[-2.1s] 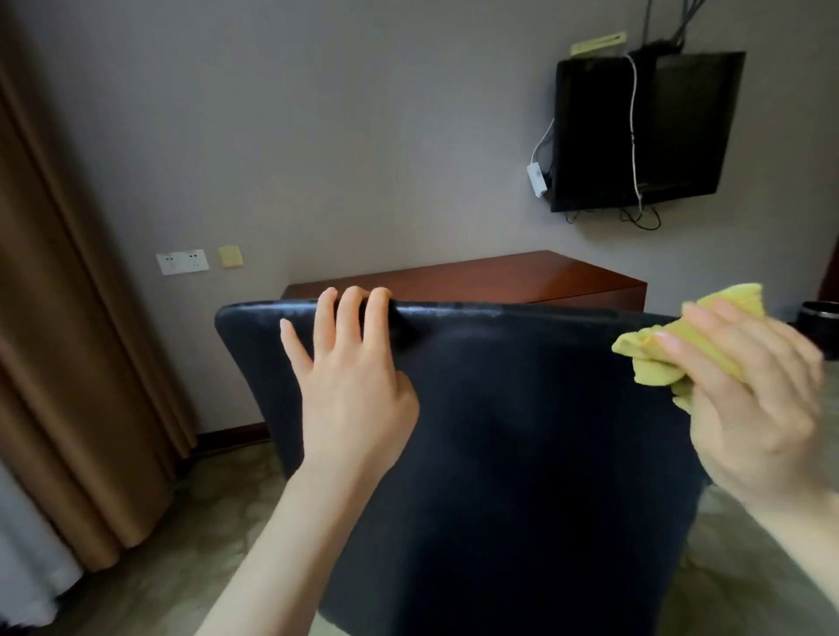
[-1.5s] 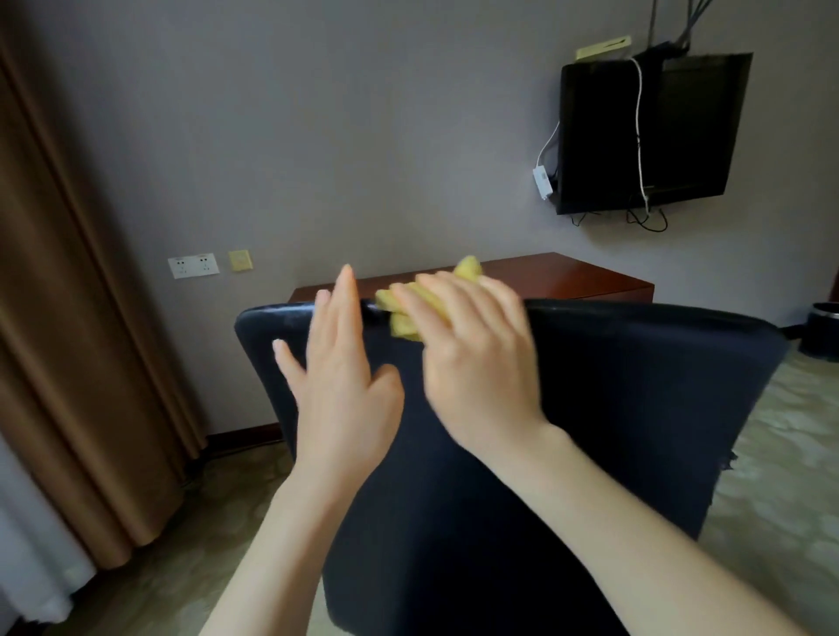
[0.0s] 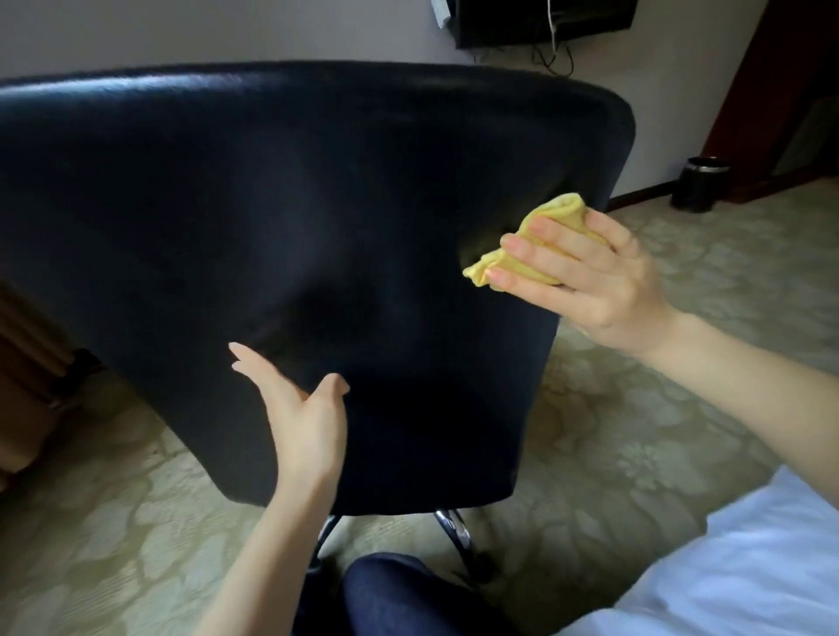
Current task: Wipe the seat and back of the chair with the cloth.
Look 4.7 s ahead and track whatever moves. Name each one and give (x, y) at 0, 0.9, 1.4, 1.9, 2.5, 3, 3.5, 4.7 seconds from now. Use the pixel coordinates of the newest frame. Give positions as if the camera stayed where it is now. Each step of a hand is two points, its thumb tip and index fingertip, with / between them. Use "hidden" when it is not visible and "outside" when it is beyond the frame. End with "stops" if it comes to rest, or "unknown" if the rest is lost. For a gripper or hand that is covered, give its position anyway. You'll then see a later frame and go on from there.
yellow cloth: (537, 241) (524, 447) (511, 488) (510, 405) (420, 368) outside outside (345, 65)
left hand: (333, 370)/(220, 335) (432, 431)/(363, 366) (432, 471)/(464, 415) (432, 469)/(458, 418) (413, 433)/(401, 342) outside outside (237, 60)/(272, 110)
right hand: (521, 259)/(490, 251) (546, 472)/(520, 428) (517, 485)/(521, 480) (524, 409)/(558, 394) (423, 346)/(448, 287) (85, 154)/outside outside (386, 104)/(365, 35)

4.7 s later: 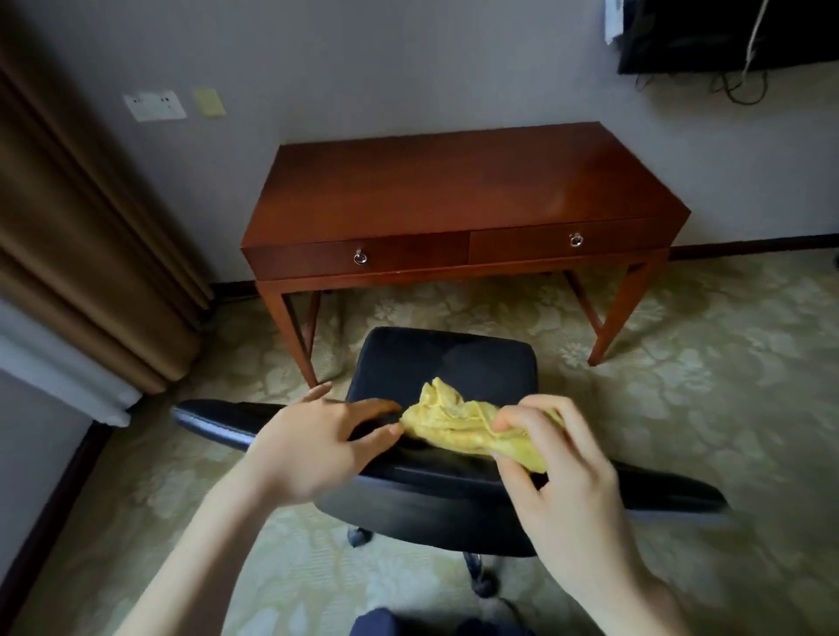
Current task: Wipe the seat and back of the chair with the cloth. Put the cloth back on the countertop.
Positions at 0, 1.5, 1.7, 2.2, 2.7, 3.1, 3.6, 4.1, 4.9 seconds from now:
yellow cloth: (472, 426) outside outside outside outside outside outside outside outside
left hand: (400, 411)/(414, 391) outside/(814, 211) outside outside outside outside outside outside outside
right hand: (494, 458)/(491, 428) outside outside outside outside outside outside outside outside

